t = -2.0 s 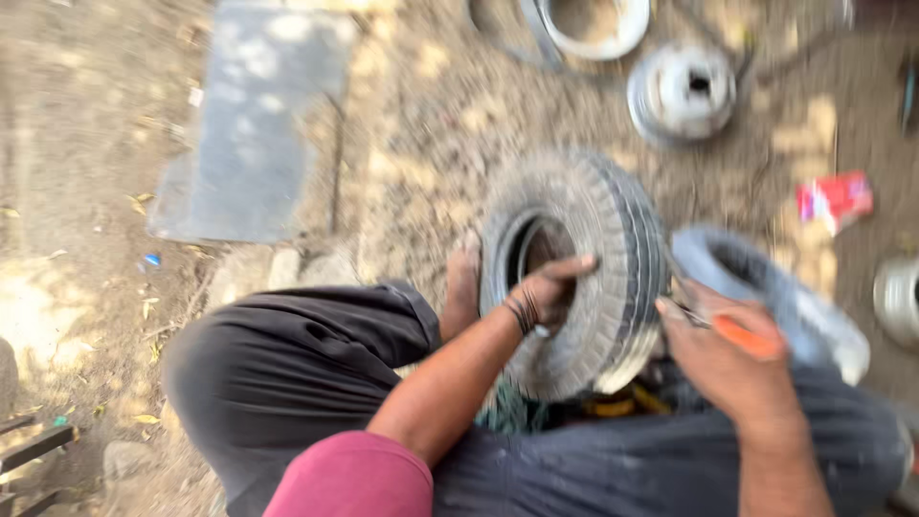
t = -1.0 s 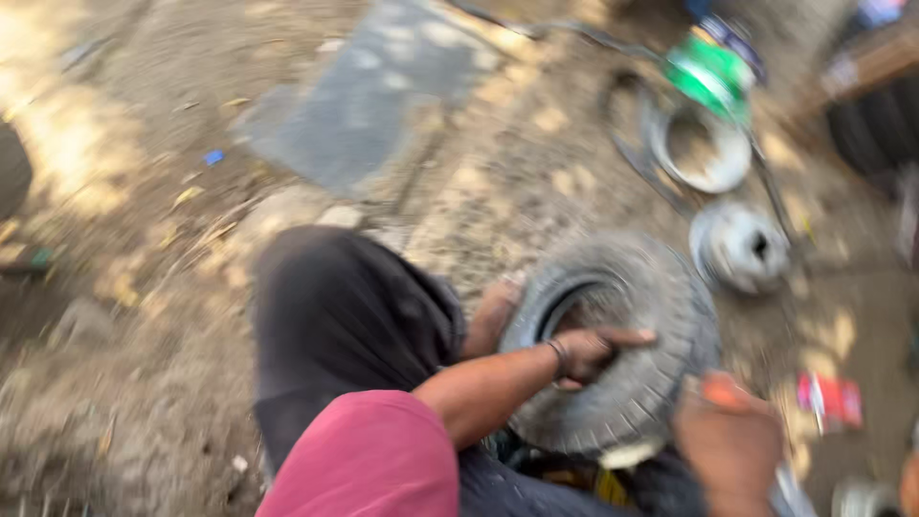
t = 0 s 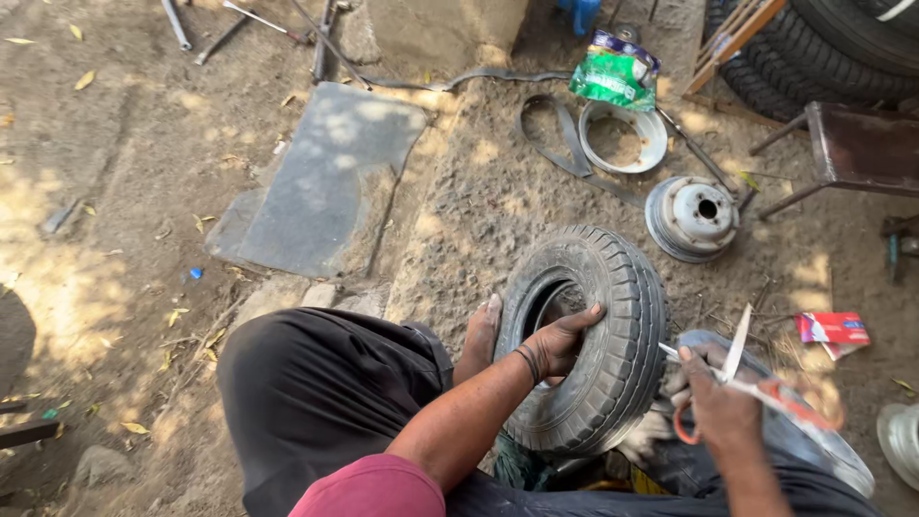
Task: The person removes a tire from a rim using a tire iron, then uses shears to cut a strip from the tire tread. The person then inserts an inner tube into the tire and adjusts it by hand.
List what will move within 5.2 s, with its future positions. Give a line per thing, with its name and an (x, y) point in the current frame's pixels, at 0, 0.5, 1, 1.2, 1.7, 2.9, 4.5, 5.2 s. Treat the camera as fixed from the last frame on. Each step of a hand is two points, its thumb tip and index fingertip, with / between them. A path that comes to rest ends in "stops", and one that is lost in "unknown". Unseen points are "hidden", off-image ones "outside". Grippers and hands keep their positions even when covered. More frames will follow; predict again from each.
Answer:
small worn black tire: (582, 340) (588, 313) (568, 320) (559, 317) (546, 315) (518, 296) (536, 300) (552, 289)
orange-handled scissors: (728, 379) (703, 365) (676, 369) (663, 369) (656, 353) (601, 360) stops
left hand: (599, 307)/(622, 329) (581, 299)/(586, 320) (554, 277)/(580, 296) (541, 265)/(569, 282) (523, 297)/(548, 313) (522, 235)/(522, 222) (586, 286)/(585, 223) (595, 268)/(553, 234)
right hand: (682, 353)/(678, 364) (656, 338)/(660, 334) (652, 343)/(637, 344) (636, 342)/(623, 343) (635, 329)/(625, 328) (630, 327)/(636, 312) (590, 300)/(553, 283) (475, 333)/(476, 310)

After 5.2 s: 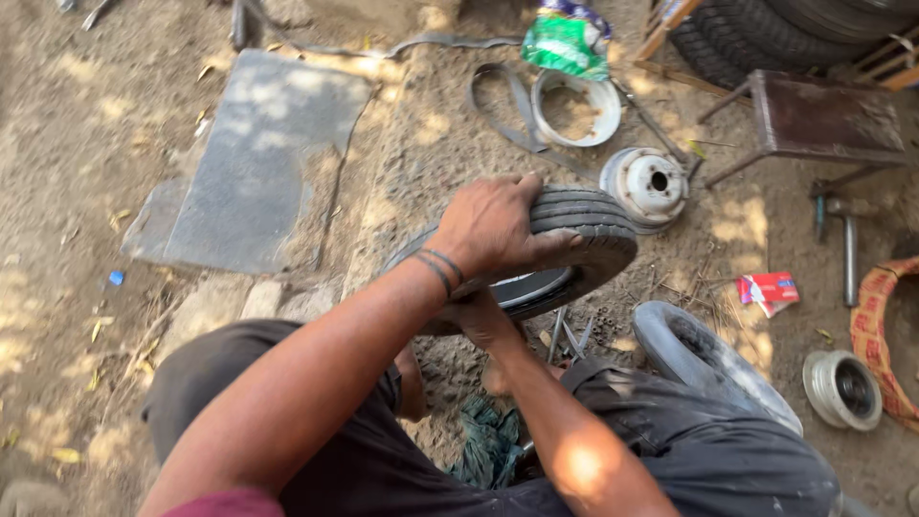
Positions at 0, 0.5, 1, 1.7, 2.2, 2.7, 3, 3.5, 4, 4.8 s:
left hand: (574, 239)/(528, 200) (540, 218)/(510, 189) (570, 234)/(531, 194) (563, 249)/(524, 198) (570, 250)/(530, 197) (570, 254)/(531, 200) (566, 250)/(525, 200) (564, 252)/(524, 199) (567, 256)/(532, 200) (557, 248)/(524, 201)
right hand: (442, 305)/(443, 281) (438, 298)/(435, 271) (517, 337)/(525, 316) (521, 334)/(526, 309) (437, 321)/(444, 288) (445, 341)/(452, 312) (443, 335)/(445, 309) (432, 328)/(430, 306) (498, 341)/(513, 316) (446, 306)/(442, 283)

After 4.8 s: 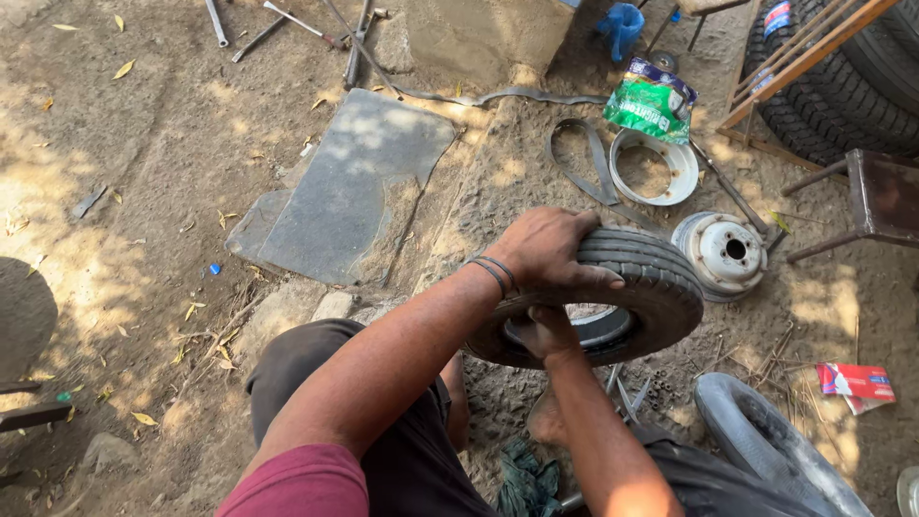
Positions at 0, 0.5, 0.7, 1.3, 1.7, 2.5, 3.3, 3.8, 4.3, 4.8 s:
small worn black tire: (586, 297) (588, 299) (590, 292) (592, 297) (584, 307) (585, 305) (596, 300) (604, 296) (596, 296) (591, 297)
left hand: (614, 293)/(584, 243) (618, 299)/(595, 246) (617, 284)/(592, 238) (641, 290)/(605, 238) (640, 304)/(605, 252) (647, 314)/(621, 261) (647, 301)/(625, 230) (627, 278)/(611, 213) (633, 280)/(610, 214) (627, 277)/(605, 209)
right hand: (486, 333)/(485, 310) (513, 364)/(526, 342) (493, 319)/(493, 306) (499, 371)/(493, 334) (493, 366)/(497, 332) (477, 364)/(477, 335) (504, 345)/(503, 327) (558, 293)/(541, 274) (568, 379)/(576, 352) (503, 317)/(507, 297)

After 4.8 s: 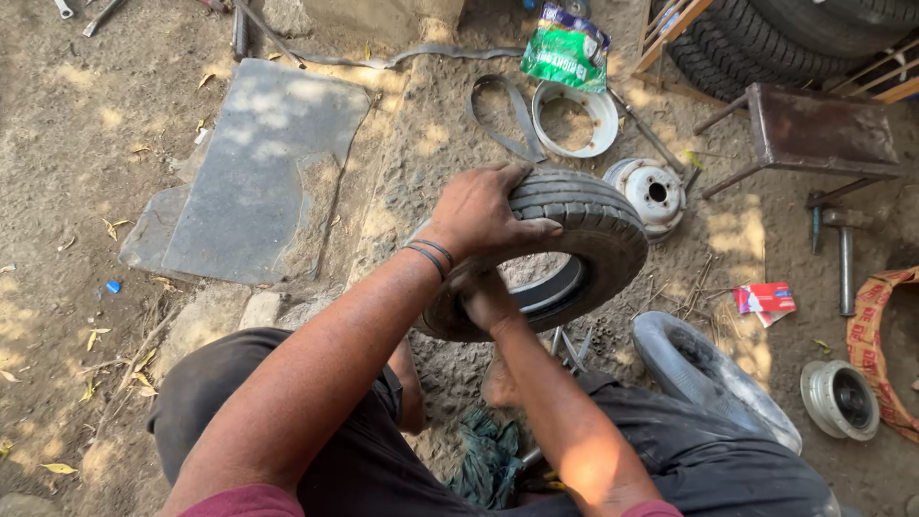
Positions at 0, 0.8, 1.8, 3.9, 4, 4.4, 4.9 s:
small worn black tire: (531, 256) (533, 258) (542, 250) (556, 251) (543, 263) (542, 261) (533, 254)
left hand: (557, 232)/(528, 165) (556, 243)/(534, 174) (556, 234)/(531, 165) (580, 244)/(550, 178) (575, 245)/(548, 175) (558, 238)/(533, 167) (557, 235)/(530, 167)
right hand: (453, 289)/(454, 267) (444, 313)/(447, 294) (517, 339)/(524, 310) (554, 268)/(527, 236) (471, 302)/(466, 275) (467, 339)/(464, 308) (467, 326)/(458, 295)

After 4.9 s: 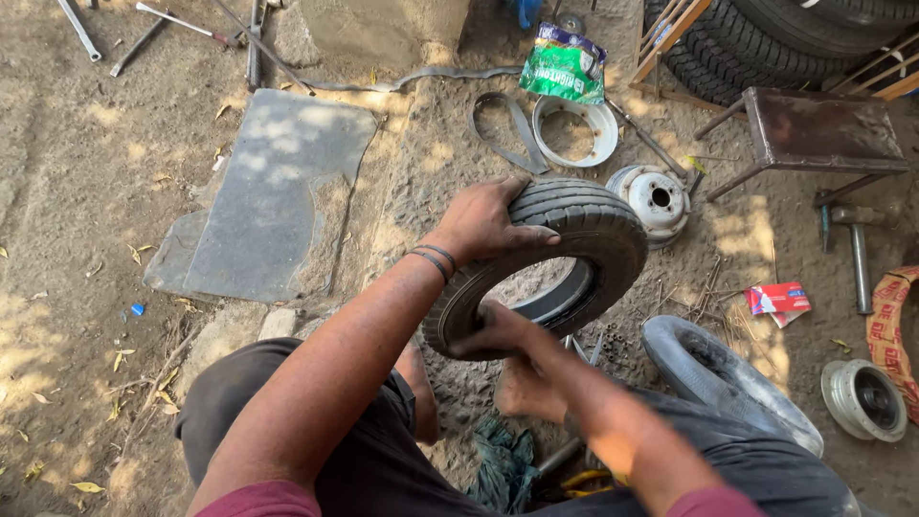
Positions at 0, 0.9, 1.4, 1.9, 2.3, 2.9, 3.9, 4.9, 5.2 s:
small worn black tire: (534, 267) (549, 270) (540, 269) (562, 264) (550, 278) (557, 249) (599, 239) (584, 240) (556, 255)
left hand: (553, 247)/(526, 182) (561, 268)/(545, 191) (560, 253)/(532, 192) (590, 260)/(569, 176) (586, 269)/(550, 212) (587, 230)/(552, 185) (634, 221)/(608, 178) (615, 237)/(605, 160) (608, 240)/(598, 167)
right hand: (472, 340)/(463, 309) (525, 357)/(531, 337) (475, 345)/(464, 305) (621, 262)/(585, 228) (478, 352)/(478, 322) (520, 272)/(498, 244) (544, 315)/(546, 289) (556, 249)/(545, 230) (630, 254)/(604, 228)

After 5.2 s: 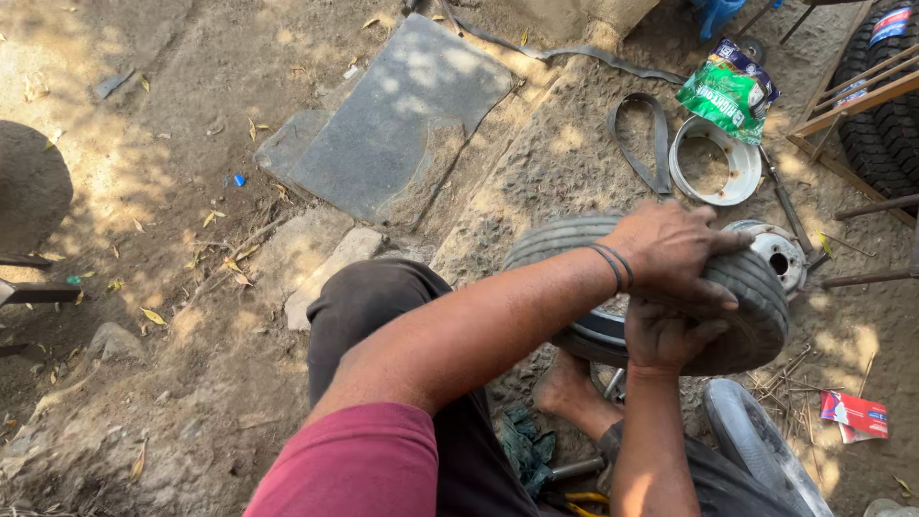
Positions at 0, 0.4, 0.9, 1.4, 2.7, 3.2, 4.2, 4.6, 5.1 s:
small worn black tire: (649, 296) (647, 292) (636, 287) (640, 292) (662, 289) (669, 290) (658, 288) (660, 290) (683, 302)
left hand: (728, 309)/(745, 230) (722, 306)/(743, 233) (708, 282)/(723, 217) (707, 291)/(728, 228) (720, 292)/(718, 215) (711, 282)/(716, 203) (702, 282)/(705, 204) (708, 290)/(719, 210) (734, 334)/(792, 269)
right hand: (721, 325)/(703, 287) (556, 333)/(567, 308) (553, 286)/(567, 256) (536, 319)/(536, 304) (559, 306)/(565, 272) (583, 289)/(563, 267) (536, 320)/(543, 293) (542, 335)/(554, 307) (552, 320)/(563, 285)

